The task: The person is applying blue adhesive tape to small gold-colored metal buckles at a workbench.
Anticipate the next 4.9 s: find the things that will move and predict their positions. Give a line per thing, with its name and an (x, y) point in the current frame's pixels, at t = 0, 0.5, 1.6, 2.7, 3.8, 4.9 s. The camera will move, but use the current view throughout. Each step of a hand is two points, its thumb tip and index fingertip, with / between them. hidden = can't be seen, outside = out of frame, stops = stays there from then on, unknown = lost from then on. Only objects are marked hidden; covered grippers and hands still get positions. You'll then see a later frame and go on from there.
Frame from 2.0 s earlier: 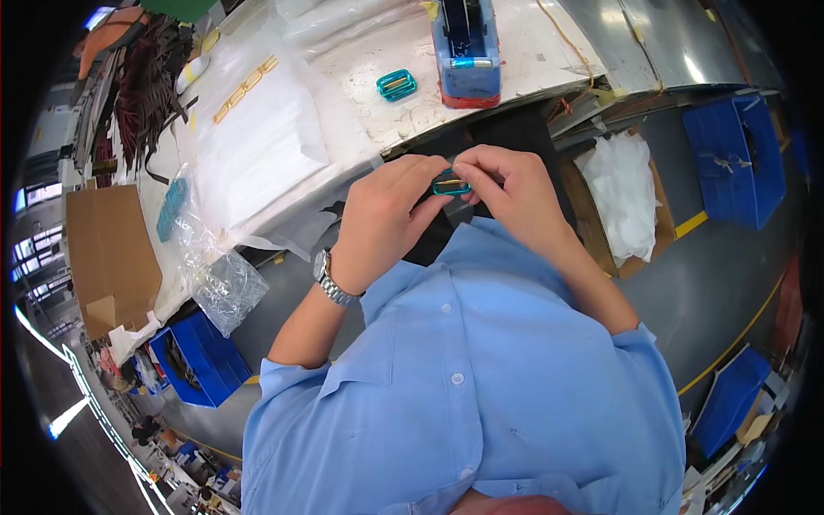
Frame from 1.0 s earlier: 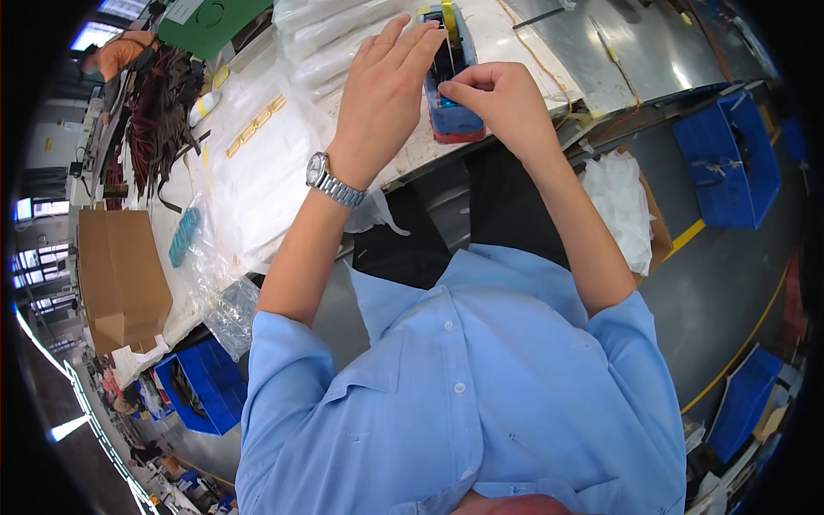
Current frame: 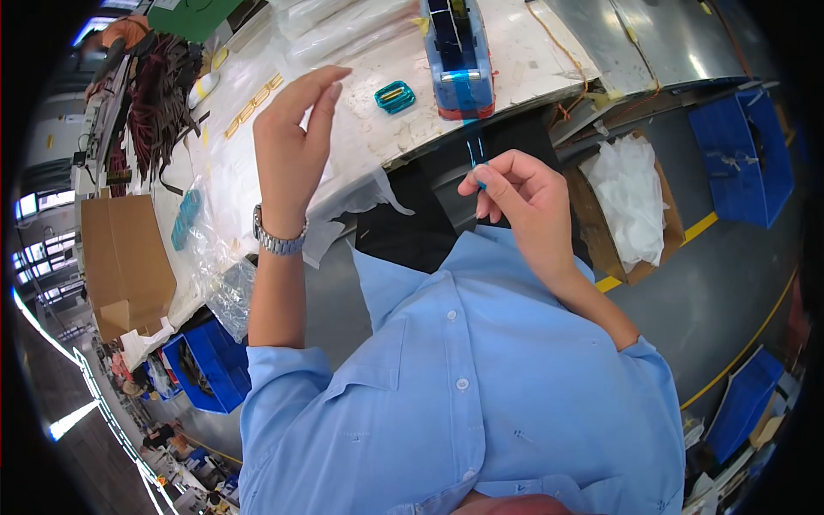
gold metal buckle: (260, 95) (260, 95) (467, 201) (478, 195) (489, 189) (476, 173)
blue adhesive tape strip: (474, 142) (478, 144) (470, 132) (471, 137) (477, 119) (473, 117)
left hand: (336, 87)/(341, 71) (245, 108)/(245, 104) (450, 200)/(457, 193) (469, 191)/(471, 190) (458, 180)/(467, 182) (476, 165)/(478, 178)
right hand: (480, 171)/(476, 183) (489, 191)/(483, 204) (488, 205)/(479, 205) (489, 213)/(469, 194) (497, 205)/(477, 191) (481, 189)/(491, 145)

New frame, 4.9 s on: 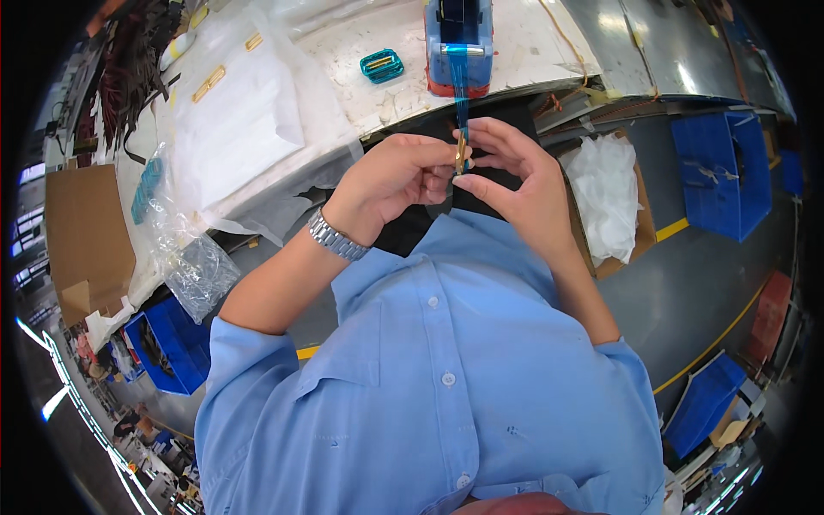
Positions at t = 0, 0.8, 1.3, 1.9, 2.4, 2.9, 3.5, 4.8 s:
gold metal buckle: (461, 154) (460, 143) (461, 134) (451, 106) (445, 84) (455, 105) (433, 181) (385, 58)
blue adhesive tape strip: (461, 95) (459, 88) (459, 88) (450, 70) (446, 60) (451, 51) stops
left hand: (459, 146)/(459, 160) (460, 138)/(465, 152) (453, 156)/(457, 142) (453, 94)/(445, 114) (439, 72)/(428, 95) (440, 130)/(455, 98) (419, 196)/(426, 166) (389, 73)/(397, 36)
right hand: (463, 172)/(478, 127) (452, 165)/(462, 118) (456, 154)/(453, 122) (453, 140)/(446, 111) (437, 107)/(441, 78) (450, 115)/(447, 115) (443, 172)/(432, 169) (497, 35)/(494, 39)

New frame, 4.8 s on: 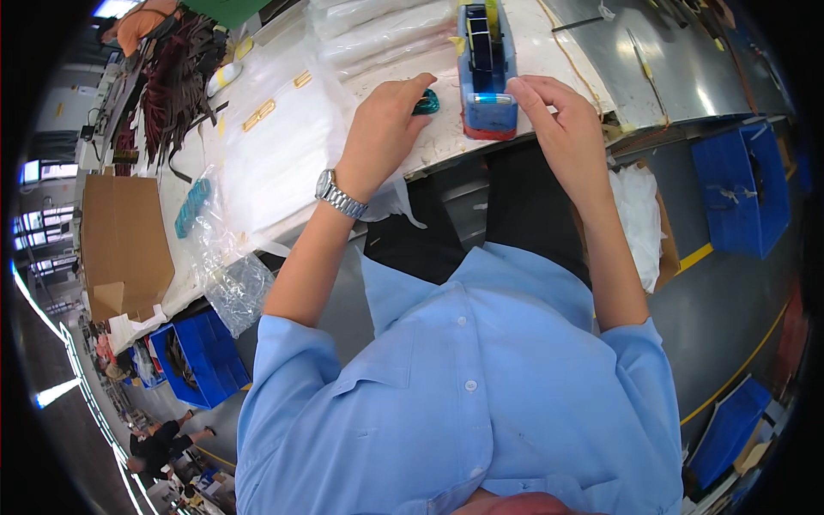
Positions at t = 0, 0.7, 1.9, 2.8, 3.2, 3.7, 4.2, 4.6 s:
gold metal buckle: (303, 79) (303, 79) (303, 79) (285, 75) (278, 73) (483, 262) (491, 253) (492, 253)
blue adhesive tape strip: (484, 98) (490, 95) (495, 176) (499, 190) (499, 183) (496, 185) (497, 177) (497, 176)
left hand: (429, 115)/(435, 81) (432, 110)/(432, 81) (474, 108)/(499, 86) (304, 78)/(301, 76) (275, 73)/(278, 73) (475, 258)/(479, 259) (486, 247)/(484, 252) (489, 251)/(488, 255)
right hand: (523, 83)/(520, 85) (493, 83)/(495, 91) (499, 240)/(506, 247) (505, 269)/(504, 277) (503, 269)/(502, 274) (501, 272)/(498, 270) (503, 275)/(491, 260) (497, 276)/(487, 261)

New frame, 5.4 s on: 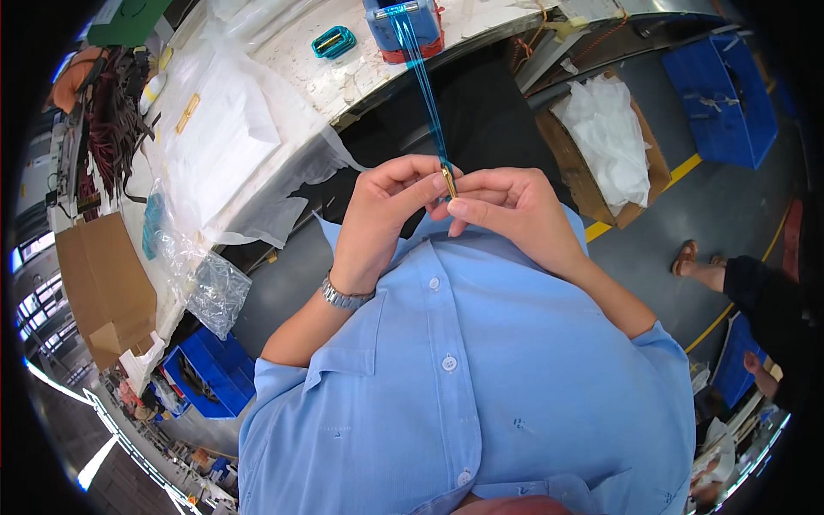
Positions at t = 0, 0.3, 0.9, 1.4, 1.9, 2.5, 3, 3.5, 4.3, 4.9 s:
gold metal buckle: (448, 180) (448, 172) (437, 159) (441, 142) (432, 124) (429, 122) (419, 117) (418, 109) (422, 90) (420, 91)
blue adhesive tape strip: (426, 93) (425, 90) (421, 77) (423, 74) (416, 66) (413, 60) (408, 59) (408, 54) (414, 51) (410, 46)
left hand: (438, 176)/(450, 170) (437, 169)/(450, 175) (429, 160)/(440, 162) (435, 181)/(436, 192) (428, 150)/(432, 148) (427, 132)/(433, 140) (410, 106)/(414, 126) (410, 97)/(407, 118) (414, 95)/(424, 81) (420, 89)/(429, 96)
right hand: (456, 205)/(441, 196) (456, 197)/(446, 199) (439, 183)/(426, 137) (440, 162)/(429, 141) (441, 140)/(421, 141) (438, 152)/(415, 143) (427, 171)/(417, 142) (415, 139)/(409, 103) (426, 101)/(408, 105) (434, 86)/(416, 120)

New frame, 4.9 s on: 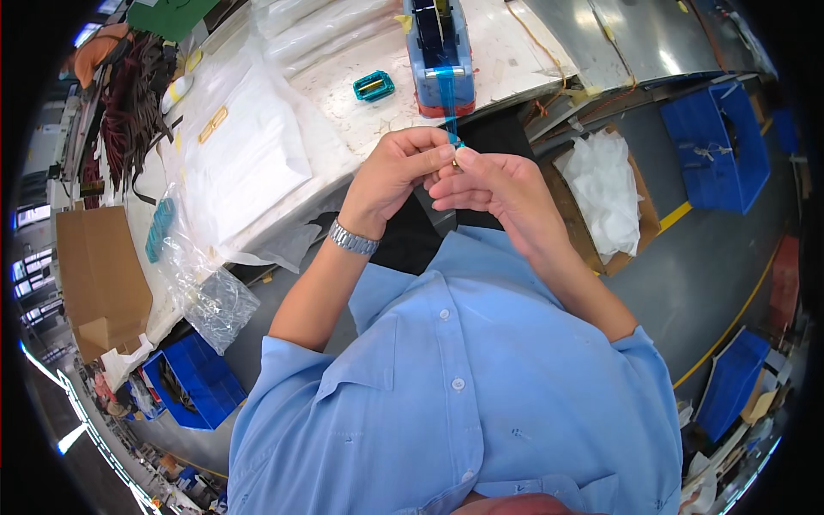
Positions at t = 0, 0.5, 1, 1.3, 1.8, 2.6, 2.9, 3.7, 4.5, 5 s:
gold metal buckle: (457, 154) (456, 142) (457, 128) (456, 125) (453, 124) (451, 221) (431, 197) (421, 189) (428, 190) (419, 180)
blue adhesive tape strip: (449, 107) (450, 100) (448, 89) (448, 87) (444, 76) stops
left hand: (449, 146)/(455, 152) (444, 142)/(457, 150) (442, 141)/(450, 145) (439, 135)/(451, 140) (424, 106)/(442, 77) (434, 198)/(440, 189) (414, 188)/(413, 184) (413, 207)/(416, 174) (416, 206)/(419, 174) (390, 175)/(433, 183)
right hand: (467, 149)/(443, 176) (477, 127)/(455, 118) (453, 124)/(435, 118) (454, 115)/(435, 121) (452, 105)/(427, 116) (465, 198)/(435, 227) (445, 190)/(423, 211) (463, 153)/(423, 198) (442, 178)/(433, 194) (448, 167)/(434, 151)

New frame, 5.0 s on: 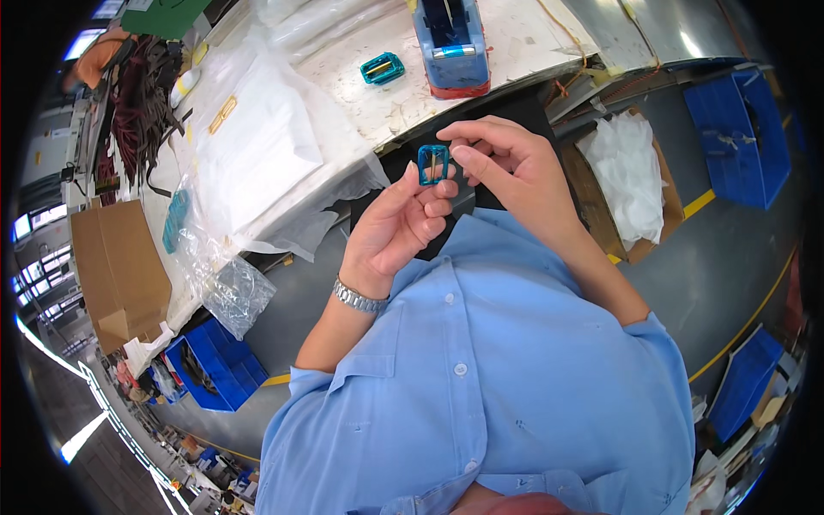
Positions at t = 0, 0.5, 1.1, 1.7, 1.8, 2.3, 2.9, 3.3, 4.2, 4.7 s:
gold metal buckle: (434, 165) (452, 174) (368, 66) (383, 69) stops
gold metal buckle: (229, 107) (229, 107) (229, 107) (229, 107) (229, 107) (229, 107) (229, 107) (229, 107) (218, 99) (447, 148)
blue adhesive tape strip: (451, 51) (451, 51) (451, 51) (451, 51) (451, 51) (461, 47) (456, 108) (466, 109) (466, 104) (459, 98)
left hand: (403, 160)/(448, 167) (425, 167)/(465, 178) (367, 81)/(355, 67) (390, 57)/(388, 20) (406, 34)/outside (413, 4)/outside (367, 3)/outside (210, 106)/(210, 107) (214, 103)/(219, 103) (422, 143)/(436, 141)
right hand: (462, 151)/(448, 135) (462, 157)/(455, 154) (471, 159)/(450, 139) (480, 41)/(476, 52) (467, 42)/(473, 58) (466, 45)/(469, 53) (466, 154)/(466, 157) (483, 153)/(480, 162) (479, 151)/(476, 152) (477, 157)/(472, 160)

